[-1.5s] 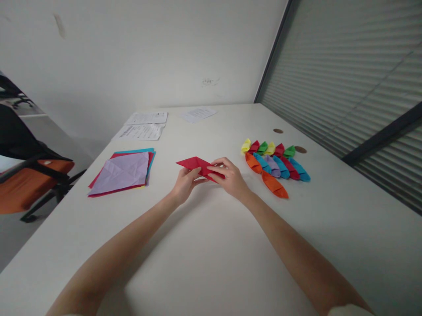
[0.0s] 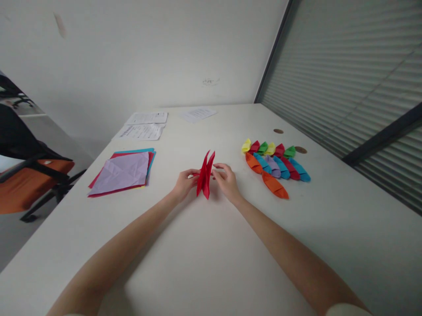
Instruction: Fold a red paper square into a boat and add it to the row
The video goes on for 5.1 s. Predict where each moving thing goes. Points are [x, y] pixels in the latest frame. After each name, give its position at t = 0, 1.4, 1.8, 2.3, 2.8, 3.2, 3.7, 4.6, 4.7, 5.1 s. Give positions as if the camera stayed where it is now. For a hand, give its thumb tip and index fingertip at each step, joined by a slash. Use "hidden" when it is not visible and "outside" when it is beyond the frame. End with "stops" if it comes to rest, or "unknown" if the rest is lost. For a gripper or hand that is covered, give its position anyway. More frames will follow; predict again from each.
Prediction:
red folded paper: [206, 176] [204, 183] [206, 184] [208, 187] [211, 189] [210, 186] [209, 184] stops
left hand: [205, 174]/[203, 174] [204, 174]/[203, 178] [205, 177]/[207, 177] [204, 175]/[207, 178] [209, 178]/[212, 175] [207, 174]/[208, 177] stops
right hand: [212, 170]/[215, 165] [213, 180]/[207, 176] [206, 183]/[207, 178] [207, 181]/[208, 179] [208, 178]/[212, 177] [209, 174]/[213, 175] [210, 172]/[214, 174] [212, 170]/[218, 159] [212, 169]/[219, 157] [206, 176]/[208, 175]

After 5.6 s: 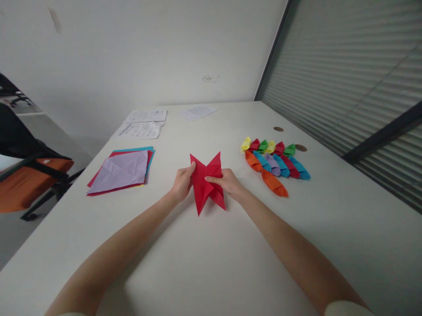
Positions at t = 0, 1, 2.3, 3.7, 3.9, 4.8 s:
red folded paper: [207, 182] [206, 184] [206, 182] [194, 164] [194, 164] [199, 168]
left hand: [197, 162]/[202, 172] [207, 176]/[205, 177] [204, 170]/[204, 177] [200, 166]/[195, 162] [201, 167]/[195, 161] [204, 171]/[200, 166]

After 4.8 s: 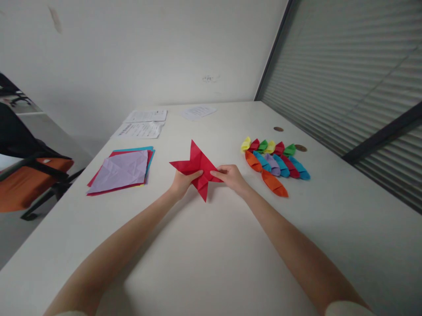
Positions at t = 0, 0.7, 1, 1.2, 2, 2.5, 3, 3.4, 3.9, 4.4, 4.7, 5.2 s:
red folded paper: [199, 168] [207, 167] [208, 168] [208, 171] [207, 178] [208, 179] [208, 180] [208, 182] [208, 183] [203, 166] [205, 165] [205, 174]
left hand: [204, 171]/[200, 166] [208, 178]/[207, 175] [206, 177]/[205, 172] [201, 177]/[194, 160] [203, 184]/[208, 179] [198, 184]/[210, 183] [199, 183]/[207, 184] [203, 186]/[204, 172] [204, 190]/[204, 167] [203, 173]/[202, 167] [175, 156]/[169, 146] [205, 187]/[206, 177]
right hand: [209, 172]/[212, 176] [210, 172]/[211, 173] [210, 172]/[211, 173] [210, 176]/[211, 177] [217, 185]/[213, 187] [220, 178]/[213, 178] [214, 179]/[212, 175] [217, 179]/[216, 170] [216, 171]/[211, 159] [209, 171]/[211, 173] [220, 169]/[212, 165] [215, 181]/[210, 179]

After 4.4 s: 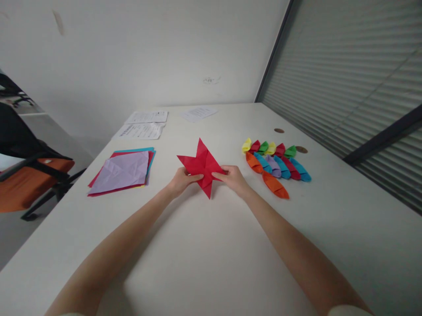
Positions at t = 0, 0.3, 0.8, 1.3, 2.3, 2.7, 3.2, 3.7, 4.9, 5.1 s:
red folded paper: [204, 167] [206, 166] [206, 175] stops
left hand: [204, 174]/[203, 168] [177, 158]/[171, 147] [206, 188]/[207, 179] [200, 182]/[205, 179] [197, 179]/[201, 178] [197, 178]/[200, 179] [195, 178]/[199, 178] [195, 176]/[197, 178] [215, 198]/[205, 185] [215, 198]/[205, 185]
right hand: [211, 172]/[212, 174] [221, 170]/[213, 166] [216, 182]/[211, 180] [220, 178]/[214, 177] stops

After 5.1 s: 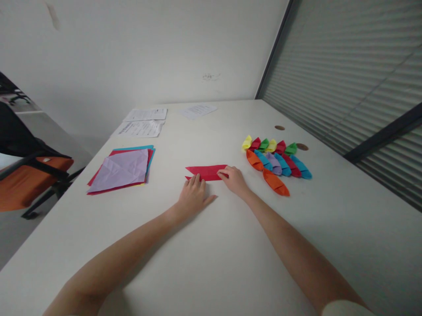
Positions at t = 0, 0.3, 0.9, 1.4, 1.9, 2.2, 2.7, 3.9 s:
left hand: [215, 196]/[205, 183] [214, 195]/[205, 182] [213, 193]/[204, 186] [213, 193]/[207, 181] [213, 193]/[206, 181] [213, 192]/[208, 180] [213, 193]/[205, 181] [213, 190]/[204, 174]
right hand: [219, 174]/[216, 174] [219, 174]/[217, 174] [218, 175]/[220, 176] [210, 183]/[215, 174] [209, 186]/[212, 178] [210, 187]/[213, 178] [210, 187]/[217, 182] [216, 187]/[221, 186]

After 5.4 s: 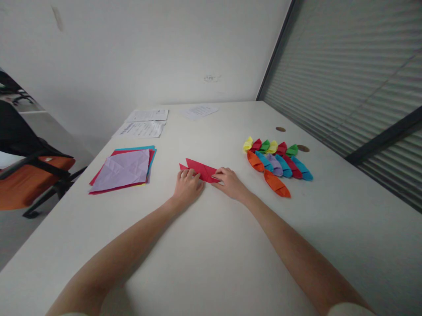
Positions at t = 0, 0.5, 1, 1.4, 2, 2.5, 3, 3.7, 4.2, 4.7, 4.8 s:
left hand: [202, 181]/[202, 176] [205, 184]/[209, 181] [207, 186]/[211, 183] [207, 191]/[213, 187] [207, 191]/[213, 188] [207, 191]/[213, 187] [207, 192]/[214, 188] [211, 194]/[214, 191] [211, 194]/[215, 191] [211, 194]/[216, 188] [211, 194]/[216, 188]

